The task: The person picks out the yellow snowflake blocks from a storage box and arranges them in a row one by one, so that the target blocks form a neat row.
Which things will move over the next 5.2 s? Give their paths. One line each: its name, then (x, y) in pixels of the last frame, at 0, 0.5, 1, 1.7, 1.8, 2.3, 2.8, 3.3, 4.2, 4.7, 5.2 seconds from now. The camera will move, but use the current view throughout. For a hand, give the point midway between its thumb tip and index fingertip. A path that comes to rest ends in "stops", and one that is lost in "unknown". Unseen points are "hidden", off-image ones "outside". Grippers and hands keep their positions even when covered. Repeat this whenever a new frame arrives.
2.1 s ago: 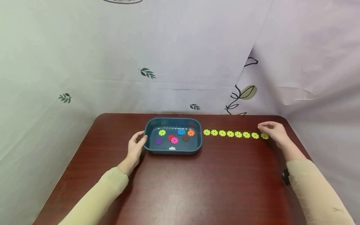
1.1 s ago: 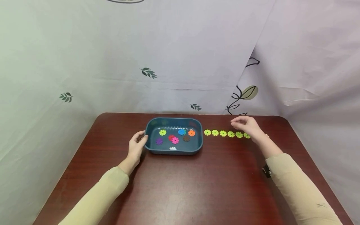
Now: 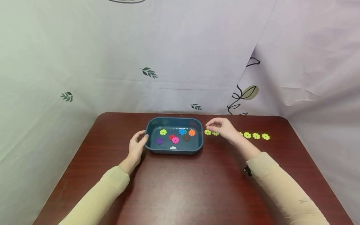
right hand: (205, 127) (195, 128) (183, 129) (169, 128) (167, 129) (162, 131) (160, 132) (159, 132) (157, 134) stops

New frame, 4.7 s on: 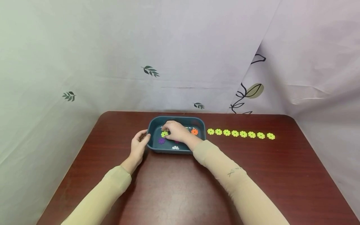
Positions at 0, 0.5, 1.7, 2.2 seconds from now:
yellow snowflake block: (165, 134) (165, 134) (172, 129) (180, 124)
right hand: (159, 134) (160, 135) (168, 126) (176, 121)

